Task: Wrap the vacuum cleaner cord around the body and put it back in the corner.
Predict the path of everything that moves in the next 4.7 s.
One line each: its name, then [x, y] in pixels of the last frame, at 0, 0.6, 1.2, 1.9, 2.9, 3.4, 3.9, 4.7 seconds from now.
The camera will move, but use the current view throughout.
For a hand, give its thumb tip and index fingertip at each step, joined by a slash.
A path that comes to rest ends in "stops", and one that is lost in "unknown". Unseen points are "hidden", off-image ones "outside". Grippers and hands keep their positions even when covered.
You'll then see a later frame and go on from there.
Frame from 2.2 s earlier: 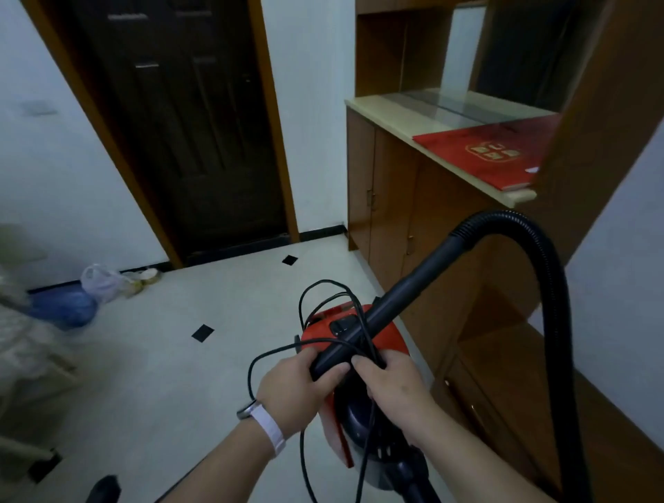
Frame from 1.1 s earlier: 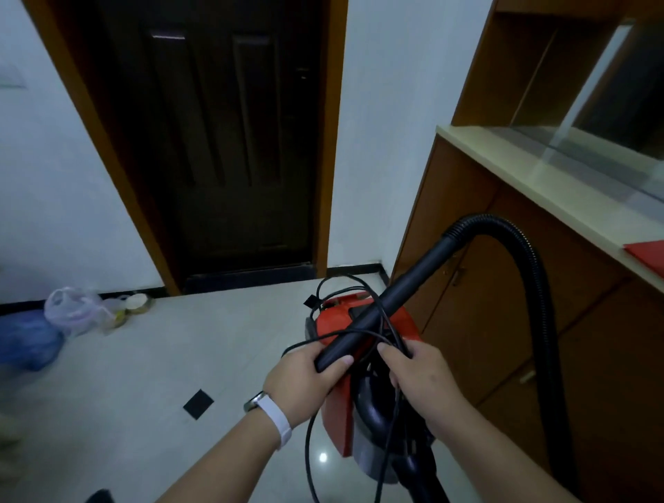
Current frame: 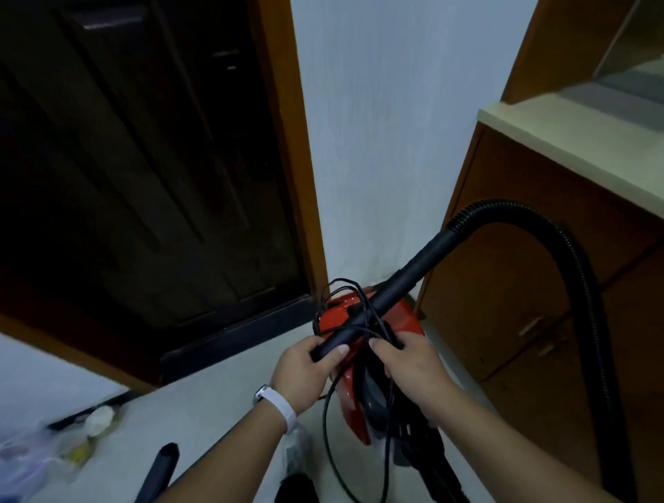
red and black vacuum cleaner body: [371, 371] [339, 215] [371, 254] [358, 292] [375, 304] [370, 299] stops
black vacuum wand with hose: [327, 347] [337, 256] [360, 276] [356, 291] [361, 303] [356, 297] [355, 287] [378, 265]
black power cord: [365, 332] [349, 243] [368, 266] [361, 289] [369, 302] [361, 299] [351, 295] [339, 301]
left hand: [343, 347]/[336, 355] [345, 258]/[339, 266] [366, 277]/[366, 277] [362, 288]/[360, 294] [363, 303]/[359, 308] [355, 300]/[352, 304] [350, 281]/[356, 288] [339, 299]/[342, 297]
right hand: [371, 337]/[379, 357] [354, 249]/[355, 254] [368, 273]/[368, 273] [364, 292]/[365, 296] [378, 298]/[380, 302] [376, 282]/[383, 281] [374, 257]/[372, 258] [399, 213]/[398, 213]

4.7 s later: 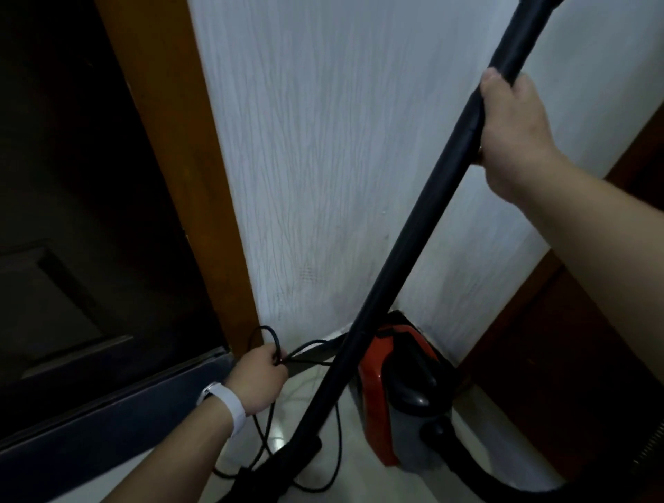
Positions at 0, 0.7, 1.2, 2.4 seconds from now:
black vacuum wand with hose: [399, 264] [398, 226] [422, 188] [429, 213]
black power cord: [278, 379] [357, 427] stops
left hand: [282, 368]/[290, 363] [368, 363]/[368, 356] [392, 335]/[395, 331] [381, 347]/[375, 325]
right hand: [490, 70]/[478, 81] [441, 51]/[430, 62] [400, 208]/[414, 180] [408, 235]/[412, 230]

